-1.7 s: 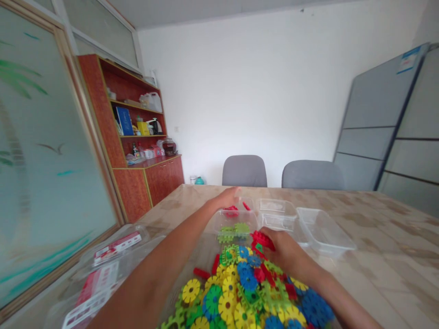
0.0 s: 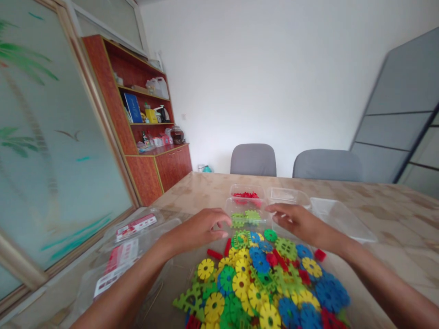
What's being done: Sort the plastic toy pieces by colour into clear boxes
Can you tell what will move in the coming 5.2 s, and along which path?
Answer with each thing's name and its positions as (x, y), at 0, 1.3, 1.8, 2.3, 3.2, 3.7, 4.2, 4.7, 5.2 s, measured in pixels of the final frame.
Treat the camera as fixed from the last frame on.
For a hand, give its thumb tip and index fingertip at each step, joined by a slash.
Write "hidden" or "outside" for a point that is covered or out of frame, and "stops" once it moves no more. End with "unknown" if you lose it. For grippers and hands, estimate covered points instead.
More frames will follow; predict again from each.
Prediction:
bunch of yellow flower discs: hidden hidden hidden hidden hidden hidden (278, 288) (246, 321) (245, 318)
left hand: (229, 237)/(235, 232) (247, 277)/(247, 280) outside unknown
right hand: (274, 218)/(264, 214) (279, 311)/(276, 300) outside (304, 311)/outside outside (264, 308)/(265, 327) (281, 274)/(290, 291) outside/(245, 315) (254, 318)/(246, 316)

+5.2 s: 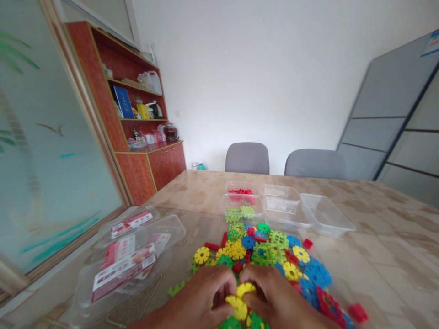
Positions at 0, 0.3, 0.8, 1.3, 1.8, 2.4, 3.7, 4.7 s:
bunch of yellow flower discs: (241, 299) (245, 292) (309, 212) (321, 218) stops
left hand: (223, 312)/(230, 302) (224, 303)/(230, 292) (229, 288)/(236, 289) (226, 276)/(233, 281) (219, 320)/(238, 271) (237, 310)/(242, 280) (223, 276)/(226, 260) (231, 320)/(239, 286)
right hand: (249, 300)/(242, 298) (245, 311)/(237, 299) (305, 212)/(304, 207) (336, 208)/(327, 204) (292, 278)/(275, 252) (273, 295)/(261, 286) (265, 305)/(258, 304) (257, 301)/(244, 289)

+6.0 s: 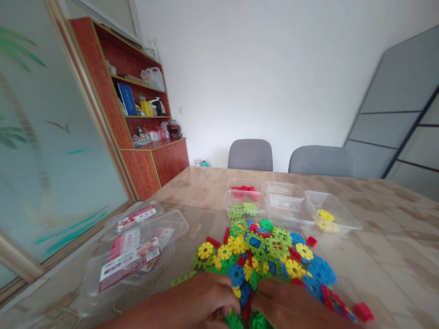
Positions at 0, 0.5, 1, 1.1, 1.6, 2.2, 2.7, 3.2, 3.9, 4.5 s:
bunch of green flower discs: (235, 320) (228, 321) (234, 315) (234, 314) (250, 288) (255, 288) (298, 207) (295, 188) (285, 198) (285, 198)
left hand: outside outside/(235, 324) (220, 319)/(229, 309) (221, 315)/(228, 305) (232, 302)/(231, 287) (242, 308)/(244, 286) (234, 286)/(242, 276) (236, 281)/(244, 274) (234, 279)/(242, 275) (235, 269)/(241, 277)

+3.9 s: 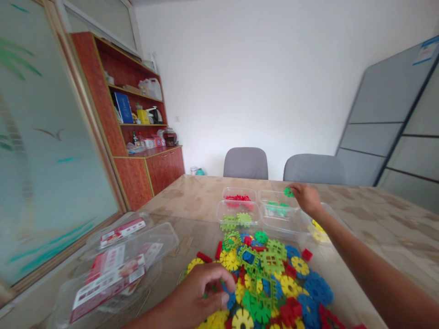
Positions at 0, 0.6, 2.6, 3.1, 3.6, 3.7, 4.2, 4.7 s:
bunch of blue flower discs: hidden hidden hidden outside (316, 290) (312, 280) (289, 269) (284, 282)
left hand: (225, 302)/(233, 297) (226, 291)/(232, 300) (269, 300)/(271, 291) outside/(286, 328) (275, 288)/(284, 281) (273, 282)/(281, 276) (285, 293)/(284, 283) (267, 284)/(280, 277)
right hand: (285, 190)/(285, 186) (302, 229)/(293, 227) unknown

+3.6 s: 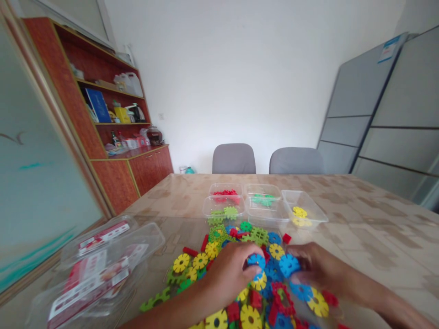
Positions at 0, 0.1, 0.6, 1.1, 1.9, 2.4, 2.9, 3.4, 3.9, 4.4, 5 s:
bunch of blue flower discs: (286, 266) (282, 258) (265, 252) (263, 264) (265, 258) (267, 260) (280, 237) (269, 211) (265, 217) stops
left hand: (257, 272)/(264, 264) (255, 266)/(262, 260) (263, 274)/(264, 266) (249, 268)/(261, 261) (251, 264)/(259, 253) (257, 273)/(261, 262) (254, 250)/(254, 244) (246, 237)/(246, 238) (245, 233)/(247, 234) (247, 245)/(253, 248) (232, 231)/(239, 233)

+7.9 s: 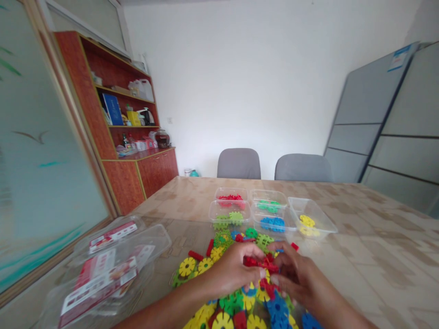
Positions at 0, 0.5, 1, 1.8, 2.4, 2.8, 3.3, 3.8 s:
bunch of red toy pieces: (261, 263) (240, 216) (230, 197) stops
few yellow flower discs: hidden hidden hidden hidden hidden hidden (204, 306) (204, 293)
few yellow flower discs: hidden hidden hidden hidden hidden (266, 281) (269, 272) (264, 272)
left hand: (265, 274)/(265, 263) (244, 218)/(245, 215) (234, 182)/(232, 180) (216, 287)/(228, 257) (216, 261)/(218, 261) (192, 295)/(192, 278) (197, 328)/(213, 294) (204, 306)/(204, 299)
right hand: (267, 275)/(267, 260) (272, 260)/(272, 261) (270, 271)/(272, 281) (287, 278)/(280, 278) (253, 281)/(251, 286) (268, 270)/(269, 278) (274, 280)/(265, 277) (261, 278)/(251, 259)

